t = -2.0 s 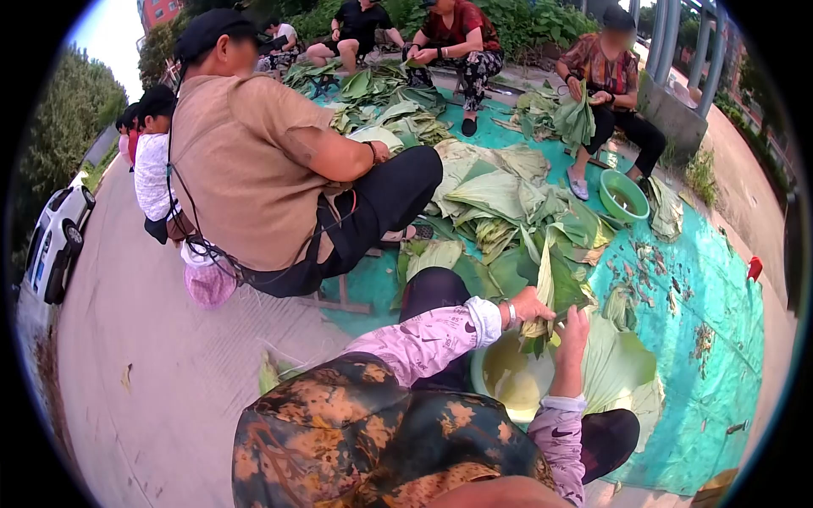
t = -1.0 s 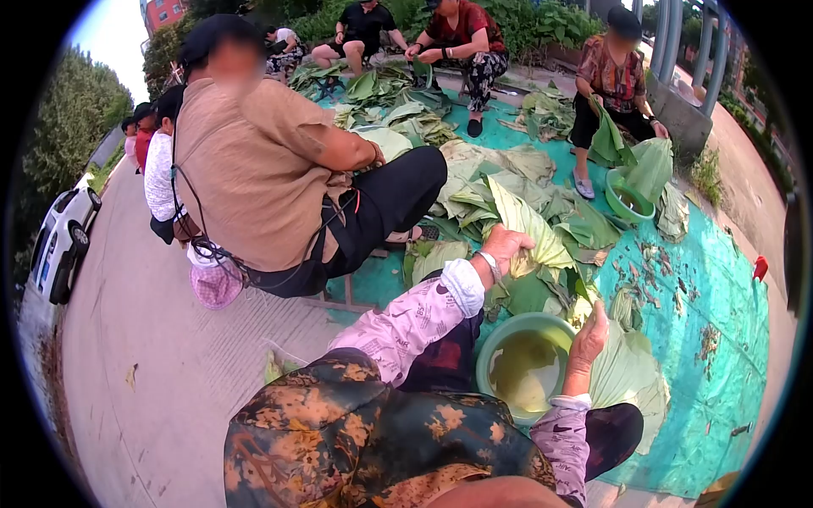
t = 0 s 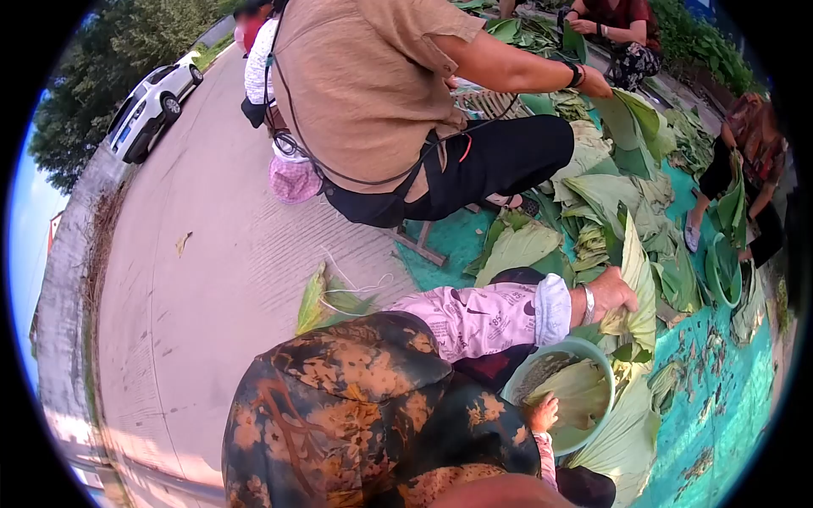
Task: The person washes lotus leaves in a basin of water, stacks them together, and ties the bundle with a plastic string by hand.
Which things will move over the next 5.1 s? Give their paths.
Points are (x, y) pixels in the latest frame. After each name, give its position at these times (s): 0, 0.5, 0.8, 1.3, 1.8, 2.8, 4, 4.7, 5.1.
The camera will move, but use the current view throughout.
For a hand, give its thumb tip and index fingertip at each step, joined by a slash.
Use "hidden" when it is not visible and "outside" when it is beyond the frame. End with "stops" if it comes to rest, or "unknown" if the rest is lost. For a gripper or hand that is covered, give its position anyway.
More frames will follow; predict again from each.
bunch of folded lotus leaves: (638, 286) (639, 291) (639, 284) (635, 291) (639, 293) (607, 304) (636, 286) (642, 294) (641, 295)
fan-shaped lotus leaf: (572, 394) (567, 393) (567, 398) (558, 395) (563, 398) (568, 408) (640, 448) (636, 489) (614, 497)
left hand: (634, 305)/(637, 287) (635, 313)/(633, 290) (635, 311)/(632, 288) (633, 308)/(629, 286) (635, 310)/(637, 292) (625, 289)/(624, 289) (626, 274)/(629, 272) stops
right hand: (533, 407)/(554, 392) (532, 407)/(548, 396) (531, 406)/(540, 397) (529, 409)/(534, 408) (531, 412)/(544, 403) (574, 400)/(578, 396) (664, 458)/(663, 459) (612, 498)/(617, 495) (580, 506)/(581, 503)

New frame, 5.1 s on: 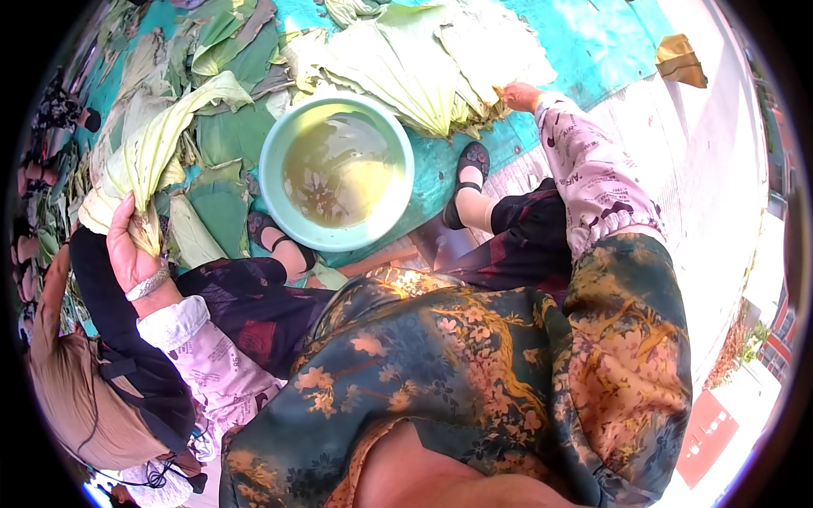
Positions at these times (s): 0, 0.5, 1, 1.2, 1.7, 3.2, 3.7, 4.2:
bunch of folded lotus leaves: (152, 150) (163, 164) (148, 182) (147, 186) (147, 188) (154, 246) (132, 214) (140, 223)
fan-shaped lotus leaf: (502, 57) (430, 76) stops
large green lotus leaf: hidden hidden (236, 193) (198, 182) (248, 99) (333, 142) (322, 152) (340, 159)
left hand: (128, 201)/(132, 185) (154, 179)/(154, 164) (154, 173)/(158, 154) (164, 180)/(161, 160) (134, 194)/(135, 181) (120, 220)/(120, 210) stops
right hand: (508, 101)/(504, 98) (282, 63)/(276, 29) (190, 199)/(163, 144) (169, 177)/(169, 150) (277, 21)/(270, 27) (372, 185)/(352, 174) (341, 194)/(335, 185) (320, 121)/(318, 114)

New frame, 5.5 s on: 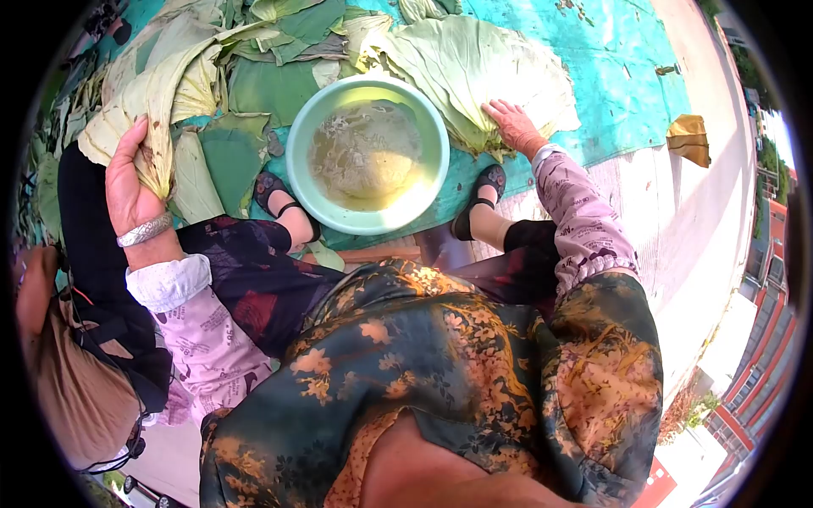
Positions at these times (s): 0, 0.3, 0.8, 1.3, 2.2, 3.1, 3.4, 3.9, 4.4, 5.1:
bunch of folded lotus leaves: (152, 99) (156, 97) (156, 97) (178, 77) (185, 114) (191, 105) (262, 114) (307, 104) (311, 83) (314, 70)
large green lotus leaf: (460, 70) (464, 77) (463, 72) (448, 67) (452, 85) (496, 83) stops
left hand: (135, 117)/(142, 109) (135, 111)/(143, 105) (131, 120)/(138, 108) (134, 137)/(140, 109) (114, 207)/(131, 156) (178, 127)/(178, 93) (252, 119)/(253, 95) (279, 60)/(319, 68) (279, 63)/(325, 60) (328, 105)/(333, 76)
right hand: (502, 123)/(486, 103) (507, 130)/(490, 107) (504, 112)/(491, 104) (483, 23)/(482, 12) (490, 44)/(491, 33) (473, 25)/(490, 16) (328, 74)/(308, 25) (336, 152)/(324, 104) (334, 146)/(333, 87) (386, 87)/(374, 70)

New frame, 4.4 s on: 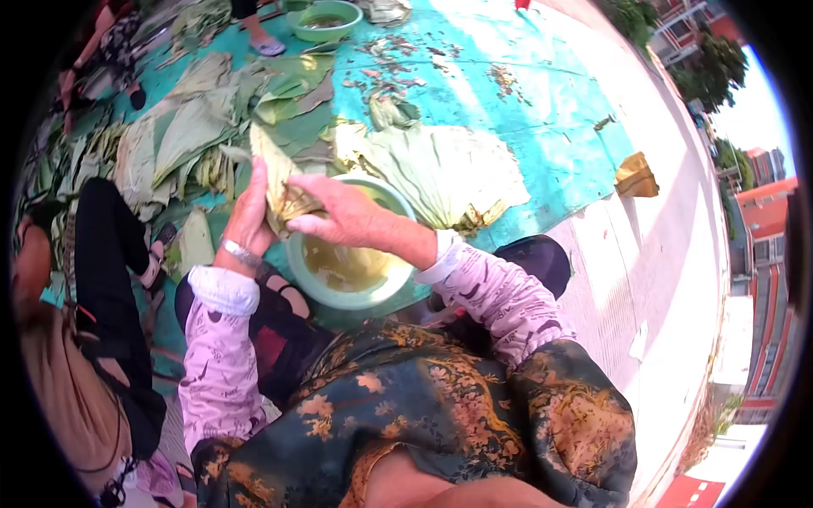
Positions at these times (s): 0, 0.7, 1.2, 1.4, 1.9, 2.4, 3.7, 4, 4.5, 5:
bunch of folded lotus leaves: (280, 178) (282, 169) (276, 162) (276, 155) (269, 174) (259, 182) (211, 239) (213, 235) (216, 224) (261, 192)
torn dark green lotus leaf: hidden (325, 156) (319, 148) (318, 148) (313, 165) (316, 225) (347, 225) (347, 235) (353, 255) (349, 254)
left hand: (256, 159)/(290, 162) (293, 199)/(296, 175) (289, 191)/(290, 162) (308, 185)/(298, 160) (284, 199)/(279, 168) (234, 183)/(229, 174) (201, 196)/(205, 189) (205, 194)/(206, 190) (217, 184)/(218, 172) (229, 198)/(225, 177)
right hand: (298, 227)/(297, 181) (337, 180)/(327, 167) (325, 168)/(321, 158) (324, 170)/(319, 157) (326, 180)/(319, 162) (333, 173)/(326, 166) (359, 280)/(343, 267) (355, 287)/(342, 274) (358, 301)/(349, 296) (357, 241)/(359, 231)

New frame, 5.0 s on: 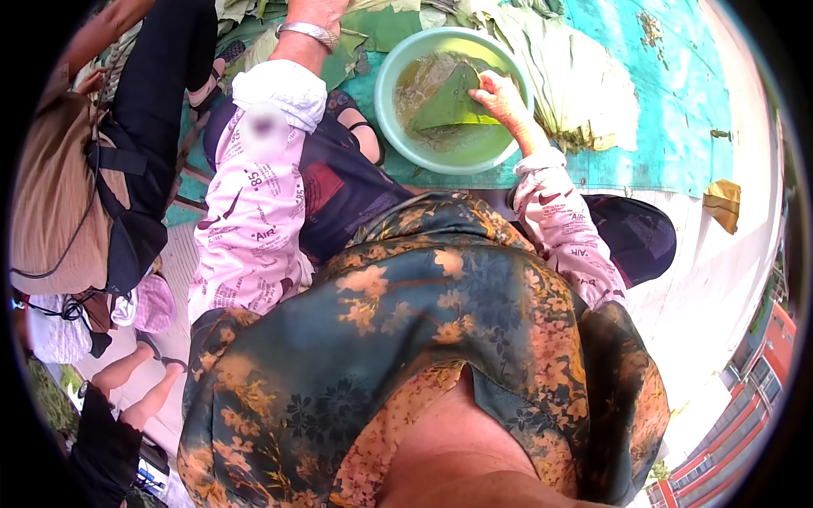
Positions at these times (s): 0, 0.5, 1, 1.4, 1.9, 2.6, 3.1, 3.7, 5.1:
torn dark green lotus leaf: (455, 104) (454, 62) (456, 80) (441, 78) (470, 86) (464, 75) (460, 67) (482, 63) (552, 57)
left hand: (331, 5)/outside (420, 19)/outside (454, 35)/(458, 17) (445, 30)/(451, 12) (437, 24)/(440, 8) (436, 23)/(439, 4) (437, 20)/(436, 0) (442, 34)/(447, 14) outside
right hand: (470, 94)/(476, 85) (473, 45)/(478, 33) (477, 39)/(478, 31) (491, 55)/(487, 45) (516, 56)/(510, 52) (528, 69)/(526, 61) (498, 66)/(498, 44) (526, 49)/(525, 49) (580, 95)/(570, 84)

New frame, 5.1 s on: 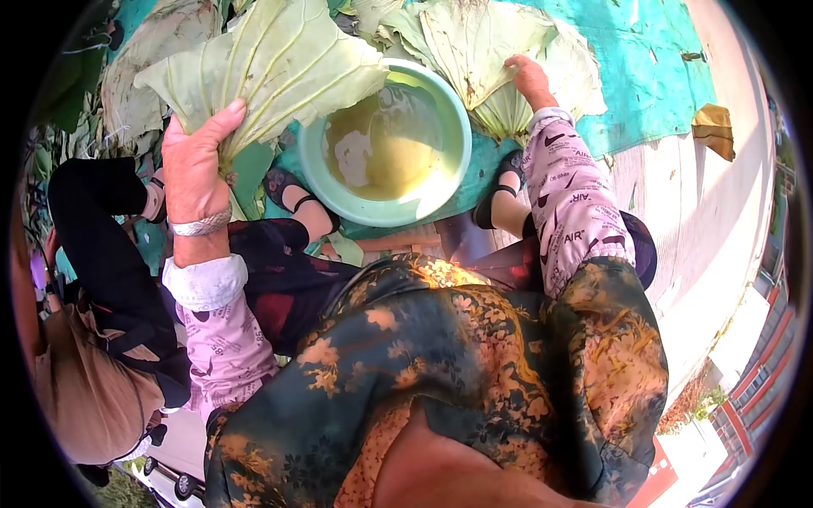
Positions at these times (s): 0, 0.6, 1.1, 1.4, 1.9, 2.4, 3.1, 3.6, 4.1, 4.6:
bunch of folded lotus leaves: (273, 76) (263, 70) (254, 70) (254, 72) (262, 65) (246, 81) (215, 87) (220, 65) (184, 98) (199, 91)
torn dark green lotus leaf: (476, 48) (484, 46) (471, 41) (482, 49) (492, 52) (482, 51) (487, 137) stops
small green lotus leaf: hidden hidden hidden hidden hidden hidden hidden (340, 121) (368, 98) (398, 112)
left hand: (238, 106)/(221, 80) (229, 107)/(211, 82) (227, 109)/(205, 82) (227, 110)/(207, 85) (230, 107)/(211, 83) (234, 111)/(214, 87) (281, 76)/(281, 71) (269, 90)/(257, 65) (227, 101)/(212, 80) (237, 103)/(226, 79)
right hand: (523, 74)/(509, 65) (482, 83)/(485, 87) (483, 73)/(484, 72) (482, 86)/(483, 89) (490, 83)/(488, 91) (486, 92)/(505, 101) (292, 145)/(279, 89) (379, 59)/(367, 44) (370, 143)/(351, 127) (402, 158)/(389, 138)

